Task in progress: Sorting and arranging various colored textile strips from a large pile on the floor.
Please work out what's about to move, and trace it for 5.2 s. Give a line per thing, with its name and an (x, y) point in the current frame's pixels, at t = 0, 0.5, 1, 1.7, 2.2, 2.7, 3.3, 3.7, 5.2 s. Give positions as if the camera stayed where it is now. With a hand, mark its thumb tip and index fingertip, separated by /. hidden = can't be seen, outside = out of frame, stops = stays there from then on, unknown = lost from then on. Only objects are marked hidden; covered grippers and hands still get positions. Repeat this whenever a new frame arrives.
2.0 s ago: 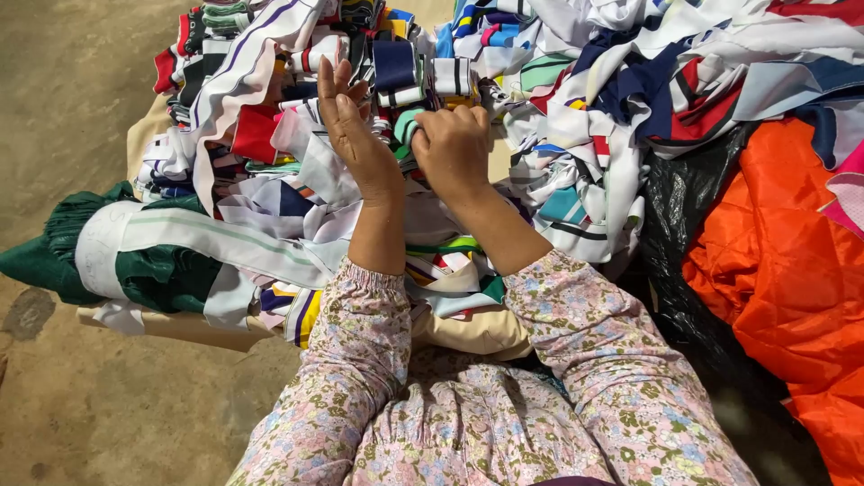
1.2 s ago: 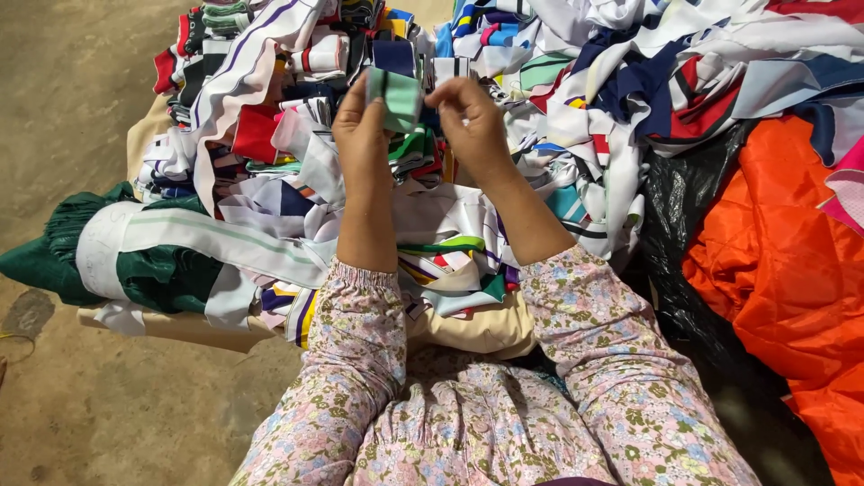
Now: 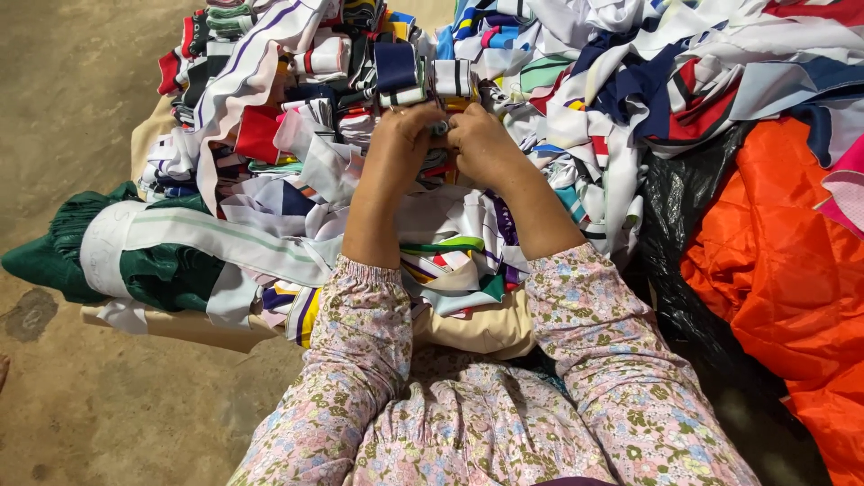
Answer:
mint green strip with dark stripe: (437, 130) (444, 146) (437, 150) (428, 118) (433, 140) (428, 134) (427, 135) (422, 133) hidden
left hand: (427, 127)/(447, 115) (439, 141)/(439, 141) (395, 124)/(402, 106) (403, 135)/(411, 102) (415, 139)/(409, 106) (406, 139)/(406, 102) (408, 135)/(419, 121) (404, 140)/(415, 120) (392, 104)/(396, 83)
right hand: (463, 150)/(454, 156) (449, 113)/(456, 146) (435, 158)/(446, 156) (418, 115)/(422, 111) (436, 137)/(460, 124) (425, 139)/(446, 136) (429, 135)/(436, 124) (444, 179)/(418, 138) (417, 147)/(417, 149)

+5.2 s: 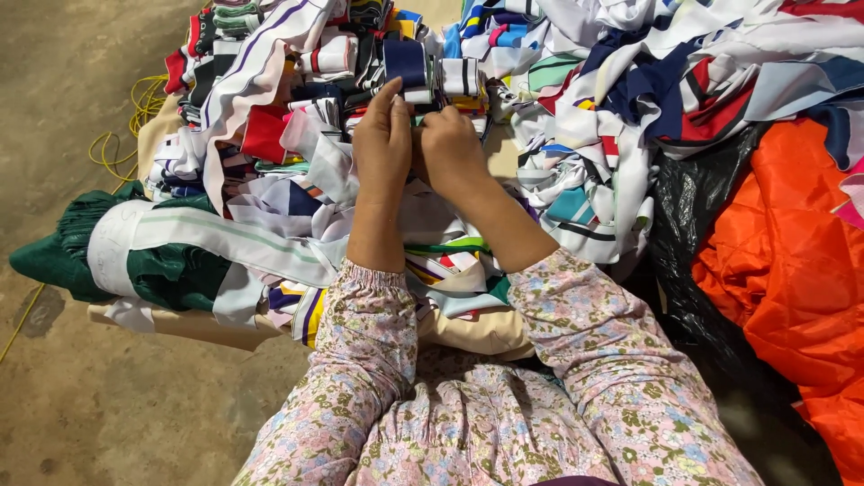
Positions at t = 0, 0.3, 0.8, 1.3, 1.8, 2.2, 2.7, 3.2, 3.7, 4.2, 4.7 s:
purple strip with white triangles: (520, 230) (520, 230) (520, 230) (520, 230) (520, 230) (520, 230) (524, 222) (537, 172) (507, 148) (529, 133) (539, 128)
left hand: (397, 102)/(401, 81) (410, 109)/(421, 100) (430, 134)/(440, 125) (428, 127)/(440, 115) (412, 106)/(420, 82) (422, 110)/(431, 85) (427, 117)/(439, 90) (500, 151)/(517, 133) (467, 125)/(478, 110) (464, 111)/(486, 95) (499, 150)/(519, 155)
right hand: (422, 146)/(422, 147) (439, 137)/(431, 133) (440, 141)/(433, 138) (501, 113)/(501, 116) (469, 201)/(465, 197) (473, 195)/(470, 195) (500, 190)/(499, 191) (528, 72)/(524, 84) (546, 66)/(528, 79) (534, 74)/(522, 78) (549, 65)/(515, 72)

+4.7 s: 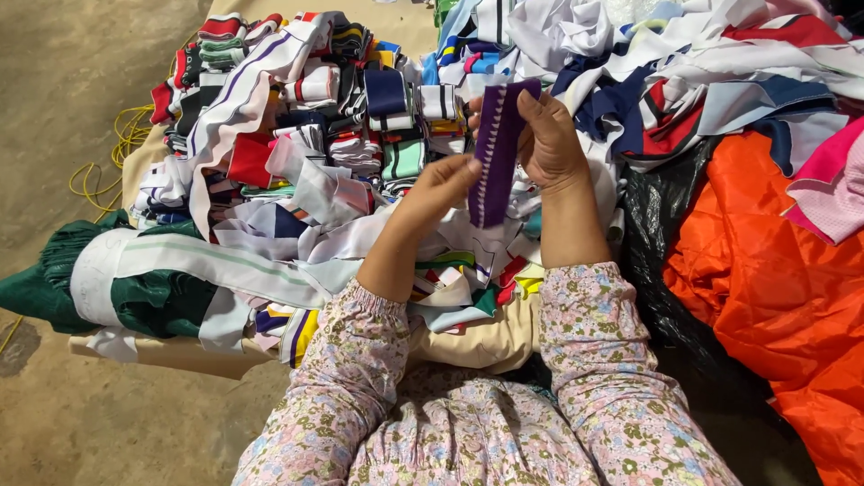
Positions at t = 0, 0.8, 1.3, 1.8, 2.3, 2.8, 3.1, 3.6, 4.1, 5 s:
purple strip with white triangles: (495, 153) (459, 163) (451, 167) (483, 159) (494, 151) (481, 159) (478, 162) (476, 170) (507, 161) (511, 148)
left hand: (478, 170)/(497, 174) (443, 141)/(453, 132) (446, 141)/(450, 138) (461, 158)/(498, 170) (482, 169)/(491, 181) (458, 145)/(451, 123) (464, 146)/(465, 147) (449, 136)/(458, 137) (505, 194)/(514, 192) (509, 190)/(512, 191)
right hand: (519, 92)/(489, 98) (464, 154)/(457, 161) (454, 141)/(453, 118) (488, 104)/(491, 98) (534, 72)/(536, 75) (488, 94)/(476, 102) (475, 102)/(467, 112) (464, 129)/(463, 126) (522, 74)/(521, 82) (535, 74)/(544, 78)

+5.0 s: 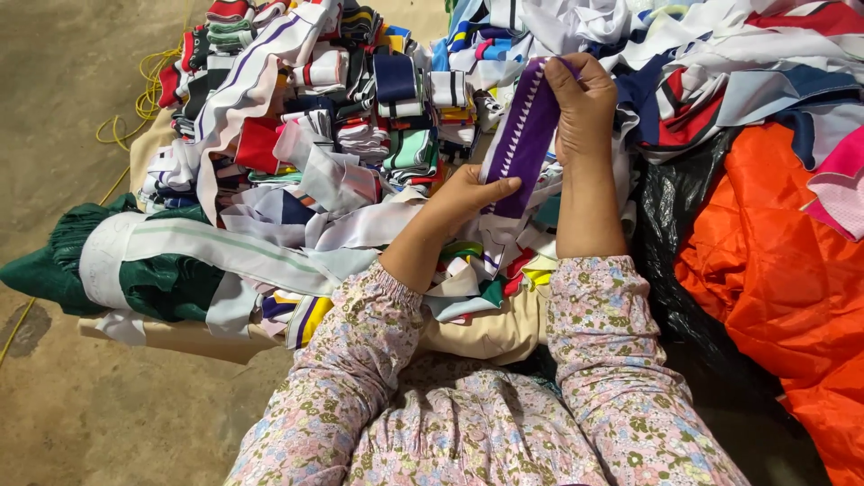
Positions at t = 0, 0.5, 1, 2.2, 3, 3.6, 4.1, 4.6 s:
purple strip with white triangles: (521, 139) (522, 148) (535, 135) (481, 156) (463, 140) (496, 154) (483, 133) (457, 136)
left hand: (518, 183)/(521, 183) (517, 192)/(525, 190) (521, 191)/(532, 201) (461, 131)/(485, 139) (456, 134)/(459, 131) (487, 166)/(499, 151) (450, 125)/(507, 155) (462, 135)/(464, 124)
right hand: (549, 61)/(557, 66) (553, 60)/(556, 68) (575, 55)/(578, 58) (483, 150)/(479, 140) (476, 159)/(465, 145) (494, 120)/(500, 116) (491, 122)/(495, 117) (477, 149)/(475, 141)

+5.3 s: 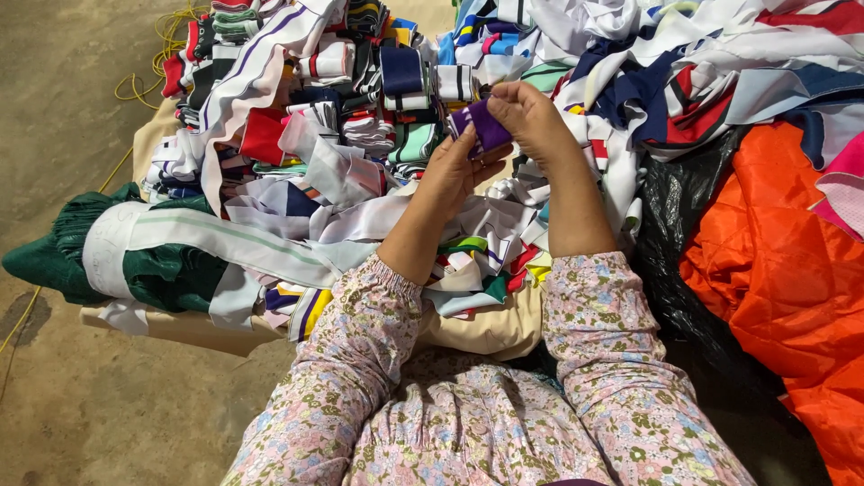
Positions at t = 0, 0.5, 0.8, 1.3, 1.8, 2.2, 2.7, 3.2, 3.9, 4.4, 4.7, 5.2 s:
purple strip with white triangles: (479, 127) (498, 104) (460, 115) (412, 138) (405, 140) hidden hidden hidden (412, 140) stops
white strip with green stripe: hidden hidden hidden hidden hidden hidden hidden hidden (564, 138) (524, 156) (524, 181) (493, 153)
left hand: (474, 127)/(488, 126) (459, 125)/(448, 96) (363, 124)/(339, 88) (356, 132)/(321, 95) (358, 128)/(325, 92) (411, 119)/(421, 83) (413, 122)/(442, 97) (416, 119)/(446, 97) (499, 171)/(508, 186) (475, 140)/(490, 140) (503, 168)/(515, 145) (463, 134)/(483, 138)
right hand: (489, 99)/(491, 94) (509, 94)/(509, 99) (465, 107)/(468, 105) (424, 124)/(429, 125) (411, 132)/(414, 134) (464, 106)/(461, 105) (479, 180)/(471, 180) (468, 177)/(468, 185) (641, 51)/(611, 60) (520, 102)/(528, 121) (489, 149)/(494, 157) (503, 119)/(477, 107)

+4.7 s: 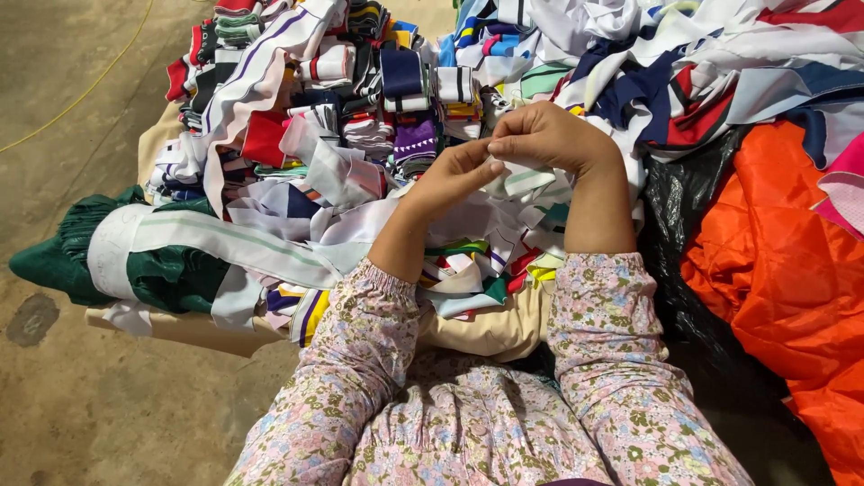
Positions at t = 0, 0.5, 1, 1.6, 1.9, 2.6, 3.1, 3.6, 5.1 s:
white strip with green stripe: (524, 178) (493, 151) (513, 125) (506, 119) (483, 142) (503, 142) (507, 136) (527, 120) (456, 149)
left hand: (503, 165)/(514, 143) (462, 132)/(483, 136) (431, 117)/(436, 81) (503, 157)/(518, 153) (467, 130)/(476, 109) (489, 146)/(485, 173) (477, 141)/(488, 160) (479, 140)/(495, 152) (423, 122)/(405, 87)
right hand: (488, 147)/(493, 155) (501, 117)/(476, 105) (528, 71)/(502, 60) (523, 57)/(501, 65) (503, 77)/(501, 57) (497, 81)/(494, 80) (527, 57)/(516, 58) (601, 31)/(575, 50) (486, 176)/(490, 189)

